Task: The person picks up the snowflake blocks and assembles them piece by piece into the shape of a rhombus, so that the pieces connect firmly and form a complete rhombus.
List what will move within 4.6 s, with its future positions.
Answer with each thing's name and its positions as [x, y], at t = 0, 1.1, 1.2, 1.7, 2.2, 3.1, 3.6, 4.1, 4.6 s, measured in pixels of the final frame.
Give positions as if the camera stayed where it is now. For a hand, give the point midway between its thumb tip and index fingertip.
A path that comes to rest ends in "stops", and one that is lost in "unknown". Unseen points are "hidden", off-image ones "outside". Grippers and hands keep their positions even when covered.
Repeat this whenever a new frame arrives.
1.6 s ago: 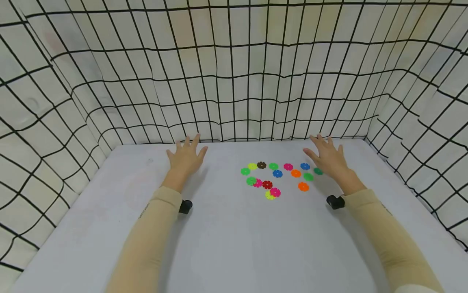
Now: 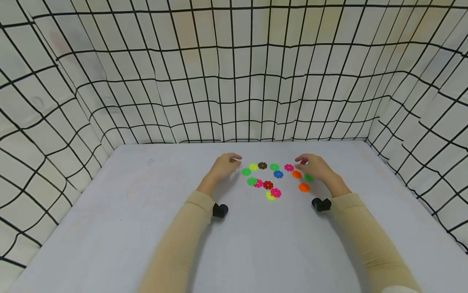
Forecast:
light green snowflake block: [246, 172] [248, 171] [247, 171] [247, 171] [243, 166] [235, 159] [237, 162] stops
orange snowflake block: [297, 174] [296, 174] [296, 174] [295, 172] [296, 169] [285, 159] [272, 159] [260, 162] [255, 165]
left hand: [232, 160] [240, 170] [240, 171] [238, 172] [235, 167] [228, 158] [229, 160] [231, 163] [232, 164]
right hand: [286, 164] [286, 173] [286, 173] [285, 173] [284, 171] [272, 159] [259, 158] [249, 161] [244, 164]

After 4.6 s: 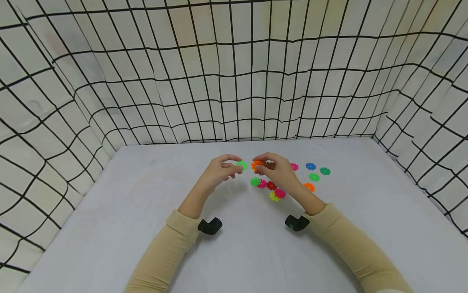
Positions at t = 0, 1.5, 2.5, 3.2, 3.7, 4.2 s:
orange snowflake block: [257, 165] [253, 165] [252, 170] [249, 167] stops
right hand: [246, 164] [243, 166] [242, 171] [240, 169] [247, 166] [256, 177]

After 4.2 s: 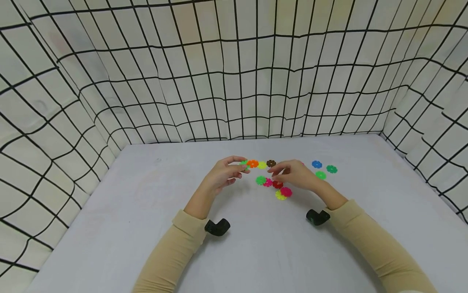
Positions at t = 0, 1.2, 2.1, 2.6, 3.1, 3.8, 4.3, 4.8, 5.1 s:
pink snowflake block: [286, 192] [285, 192] [286, 190] [282, 170] [275, 163] [269, 163] [266, 163] [264, 162] [263, 161]
left hand: [238, 163] [237, 164] [240, 165] [241, 166] [242, 165] [245, 168] stops
right hand: [262, 175] [276, 192] [275, 188] [271, 168] [264, 161] [258, 161] [255, 162] [253, 159] [252, 159]

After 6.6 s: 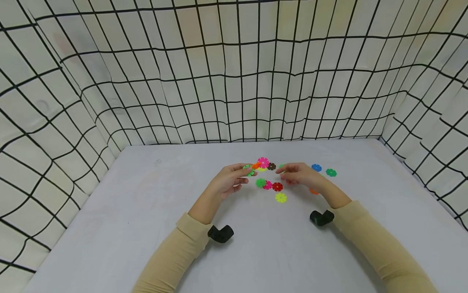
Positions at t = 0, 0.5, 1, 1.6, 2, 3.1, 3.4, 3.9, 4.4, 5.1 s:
dark red snowflake block: [277, 186] [277, 186] [276, 186] [278, 184] [279, 175] [278, 162] [278, 162] [276, 164] [275, 165] [274, 169]
right hand: [270, 174] [268, 182] [267, 187] [268, 183] [268, 174] [268, 160] [268, 160] [266, 163] [265, 165] [267, 168]

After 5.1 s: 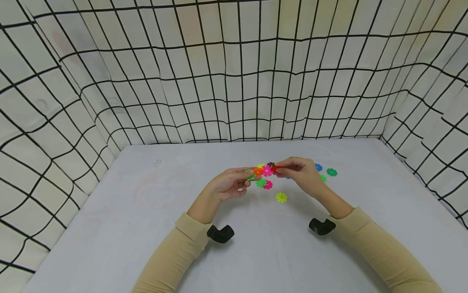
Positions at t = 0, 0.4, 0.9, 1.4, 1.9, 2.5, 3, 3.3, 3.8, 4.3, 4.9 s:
light green snowflake block: [250, 175] [250, 175] [249, 181] [244, 185] stops
orange snowflake block: [258, 172] [258, 172] [258, 175] [252, 180] [247, 178] stops
pink snowflake block: [267, 171] [268, 171] [266, 172] [260, 175] [254, 172] [254, 172] [253, 171] [253, 172] [253, 173] stops
dark red snowflake block: [275, 168] [275, 169] [274, 168] [266, 171] [261, 167] [260, 167] [259, 166] [259, 167] [259, 167] stops
yellow snowflake block: [282, 197] [282, 197] [282, 197] [282, 197] [282, 197] [280, 197] [281, 196] [284, 196] [285, 191] [280, 175] [273, 168]
right hand: [268, 168] [267, 169] [265, 167] [258, 170] [264, 172] [268, 196] [270, 197] [270, 196] [271, 191] [267, 171] [261, 163]

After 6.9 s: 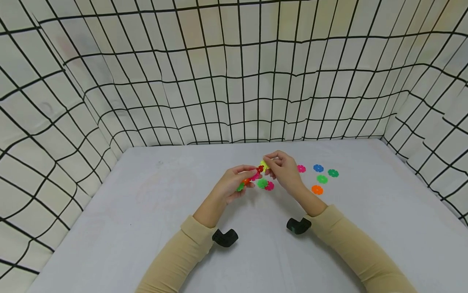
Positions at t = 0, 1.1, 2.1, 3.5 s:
dark red snowflake block: [260, 169] [255, 166] [251, 165] [253, 169]
yellow snowflake block: [265, 165] [260, 160] [255, 159] [260, 164]
light green snowflake block: [263, 184] [263, 184] [261, 183] [269, 168]
right hand: [255, 159] [254, 153] [253, 182] [260, 163]

